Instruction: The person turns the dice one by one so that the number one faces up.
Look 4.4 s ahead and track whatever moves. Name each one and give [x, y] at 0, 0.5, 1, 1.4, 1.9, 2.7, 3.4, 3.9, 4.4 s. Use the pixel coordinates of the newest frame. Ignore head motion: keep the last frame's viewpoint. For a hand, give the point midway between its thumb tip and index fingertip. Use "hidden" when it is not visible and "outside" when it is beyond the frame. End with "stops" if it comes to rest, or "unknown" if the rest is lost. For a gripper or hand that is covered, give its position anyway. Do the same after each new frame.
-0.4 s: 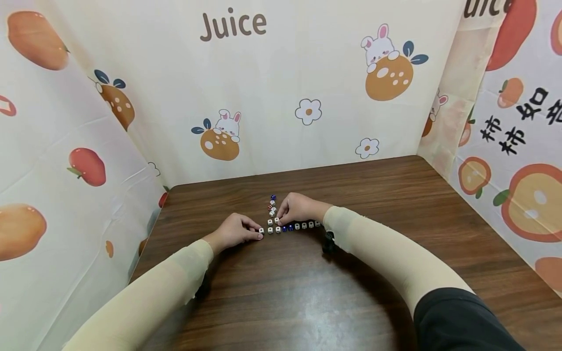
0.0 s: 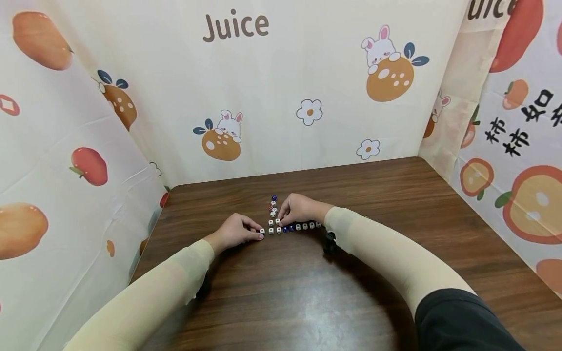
right hand: [279, 226] [279, 218] [277, 199] [276, 199] [276, 197] [273, 197] [275, 199] [274, 202] [280, 202]

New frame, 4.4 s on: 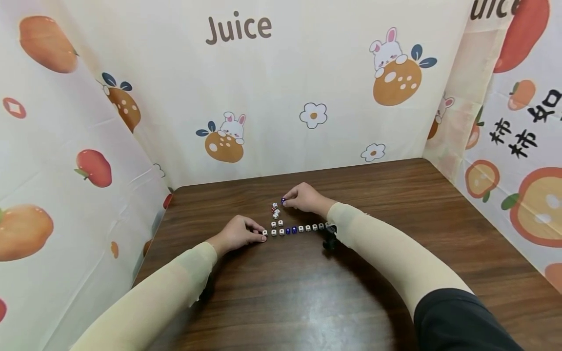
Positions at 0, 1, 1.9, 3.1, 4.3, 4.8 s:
blue die: [284, 201] [287, 220] stops
right hand: [283, 204] [289, 224] [288, 225] [277, 209] [285, 215] [286, 217]

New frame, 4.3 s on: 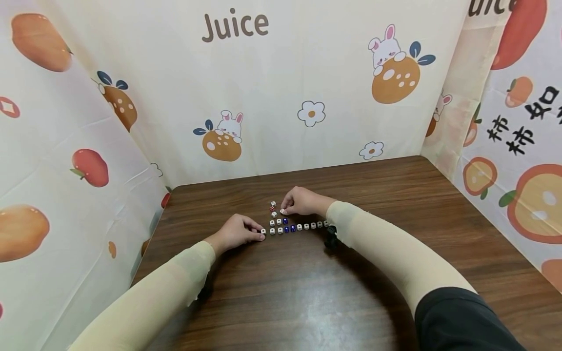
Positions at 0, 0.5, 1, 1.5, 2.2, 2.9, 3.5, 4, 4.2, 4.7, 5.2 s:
white die: [283, 211] [284, 212] [287, 210] [288, 211] [292, 218] stops
right hand: [283, 214] [285, 215] [287, 214] [290, 216] [295, 222] [294, 224] [293, 219] [276, 212] [273, 214] [282, 215] [281, 213]

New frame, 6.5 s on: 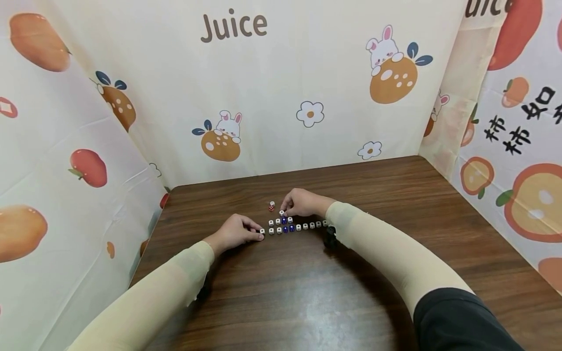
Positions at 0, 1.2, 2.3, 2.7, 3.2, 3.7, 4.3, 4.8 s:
white die: [282, 213] [288, 208] [297, 219] stops
right hand: [284, 215] [290, 213] [299, 223] [298, 219] [284, 205] [277, 204] stops

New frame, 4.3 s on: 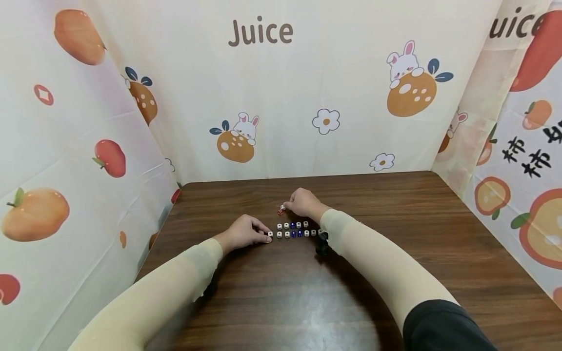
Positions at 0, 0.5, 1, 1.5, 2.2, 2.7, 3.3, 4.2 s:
white die: [284, 207] [284, 208] [284, 208] [285, 207] [307, 206] [312, 218] [313, 222] [313, 222]
right hand: [290, 208] [289, 208] [284, 212] [286, 212] [307, 211] [314, 221] [315, 226] [316, 227]

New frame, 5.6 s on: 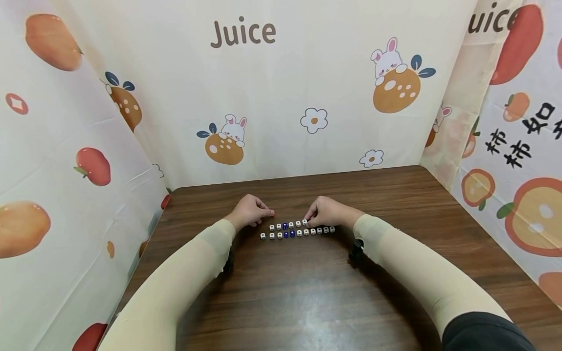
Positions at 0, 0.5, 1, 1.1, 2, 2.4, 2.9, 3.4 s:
red die: [272, 214] [272, 215] [275, 215] [276, 214] [272, 214] [261, 220] [261, 227] [262, 228]
left hand: [271, 215] [272, 218] [273, 217] [275, 217] [272, 219] [261, 225] [260, 232] [261, 232]

